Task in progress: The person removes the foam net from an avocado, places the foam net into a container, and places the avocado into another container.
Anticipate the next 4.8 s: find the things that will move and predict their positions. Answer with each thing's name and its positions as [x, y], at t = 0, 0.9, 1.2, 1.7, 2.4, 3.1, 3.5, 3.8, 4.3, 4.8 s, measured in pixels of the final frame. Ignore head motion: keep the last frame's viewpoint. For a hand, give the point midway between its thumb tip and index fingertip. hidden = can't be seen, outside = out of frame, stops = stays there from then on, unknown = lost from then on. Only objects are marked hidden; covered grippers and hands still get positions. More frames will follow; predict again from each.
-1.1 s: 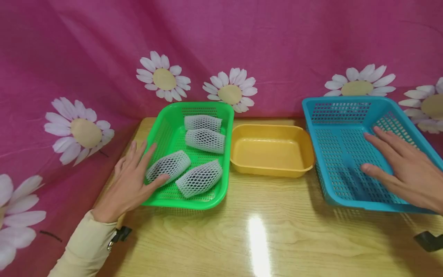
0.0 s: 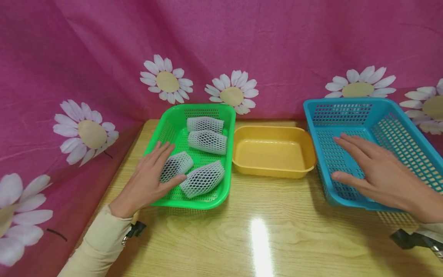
white foam net sleeve: [203, 179] [203, 179] [203, 179] [203, 179] [208, 176] [208, 178] [208, 179] [208, 180] [207, 174] [209, 168]
dark green avocado: [203, 179] [203, 179] [203, 179] [203, 179] [207, 176] [206, 179] [206, 180] [206, 181] [205, 175] [207, 169]
left hand: [184, 160] [202, 164] [209, 166] [217, 171] [218, 176] [214, 180] [213, 179] [210, 179] [211, 174] [215, 167]
right hand: [330, 158] [305, 159] [299, 160] [290, 161] [279, 165] [272, 168] [270, 170] [270, 172] stops

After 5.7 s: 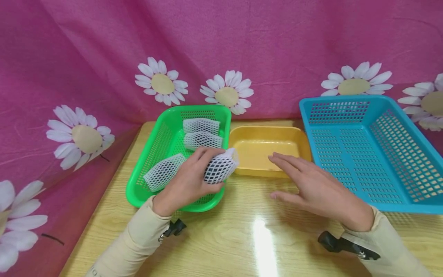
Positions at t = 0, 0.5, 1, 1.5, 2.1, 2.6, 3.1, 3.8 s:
white foam net sleeve: [218, 168] [234, 174] [251, 188] [264, 195] [271, 209] [267, 208] [264, 206] [263, 204]
dark green avocado: [216, 169] [231, 175] [248, 190] [261, 196] [268, 210] [264, 208] [262, 206] [261, 205]
left hand: [227, 166] [242, 173] [256, 186] [270, 192] [276, 205] [269, 205] [266, 202] [265, 202]
right hand: [271, 175] [272, 177] [275, 178] [281, 178] [279, 189] [273, 191] [274, 198] [270, 198]

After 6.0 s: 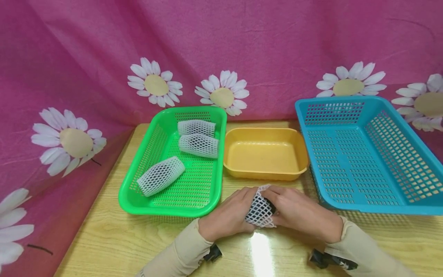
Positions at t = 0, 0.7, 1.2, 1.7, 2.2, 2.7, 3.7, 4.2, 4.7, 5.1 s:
dark green avocado: [262, 208] [265, 208] [270, 208] [275, 210] [275, 210] [275, 210] [278, 213] stops
left hand: [259, 204] [259, 204] [257, 203] [259, 203] [260, 204] [266, 204] [258, 201] [255, 193] [252, 192] [253, 189]
right hand: [265, 204] [268, 203] [269, 205] [274, 208] [274, 207] [270, 210] [276, 209] [279, 211] [281, 215] [280, 215]

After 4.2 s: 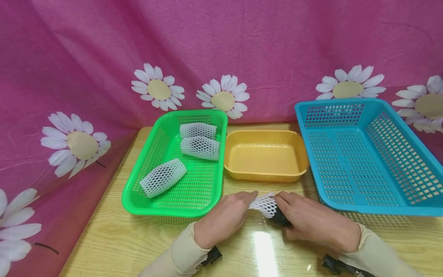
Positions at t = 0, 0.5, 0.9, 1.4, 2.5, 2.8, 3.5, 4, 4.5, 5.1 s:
white foam net sleeve: [262, 205] [261, 203] [261, 201] [261, 189] [261, 160] [259, 150] [261, 138] [262, 127] [266, 135] [269, 138]
left hand: [256, 195] [253, 193] [254, 191] [253, 184] [253, 159] [252, 154] [253, 140] [254, 132] [257, 136] [260, 138]
right hand: [280, 212] [281, 216] [280, 216] [279, 214] [271, 219] stops

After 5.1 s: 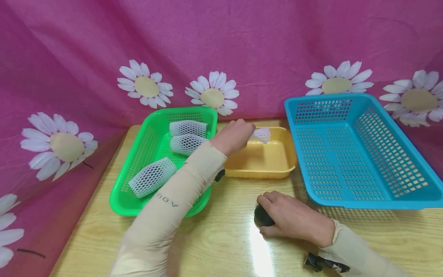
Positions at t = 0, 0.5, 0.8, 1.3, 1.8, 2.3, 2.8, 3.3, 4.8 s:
white foam net sleeve: [259, 135] [257, 134] [257, 138] [252, 141] [253, 146] [251, 151] [250, 153] [250, 153] [228, 165]
left hand: [249, 135] [248, 136] [247, 140] [243, 142] [244, 148] [247, 160] [244, 157] [247, 154] [234, 138]

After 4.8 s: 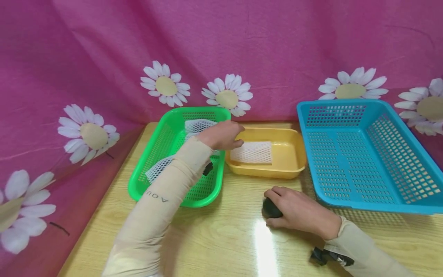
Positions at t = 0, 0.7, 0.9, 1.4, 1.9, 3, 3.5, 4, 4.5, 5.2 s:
dark green avocado: [274, 209] [274, 207] [275, 207] [275, 208] [275, 207] [285, 189] [300, 180] [315, 174] [335, 170] [356, 168]
left hand: [246, 137] [244, 145] [248, 148] [253, 156] [259, 160] [275, 160] [284, 159] [295, 158] [305, 156] [320, 155]
right hand: [267, 206] [267, 206] [267, 206] [267, 207] [267, 205] [274, 187] [289, 180] [299, 175] [321, 172] [341, 169]

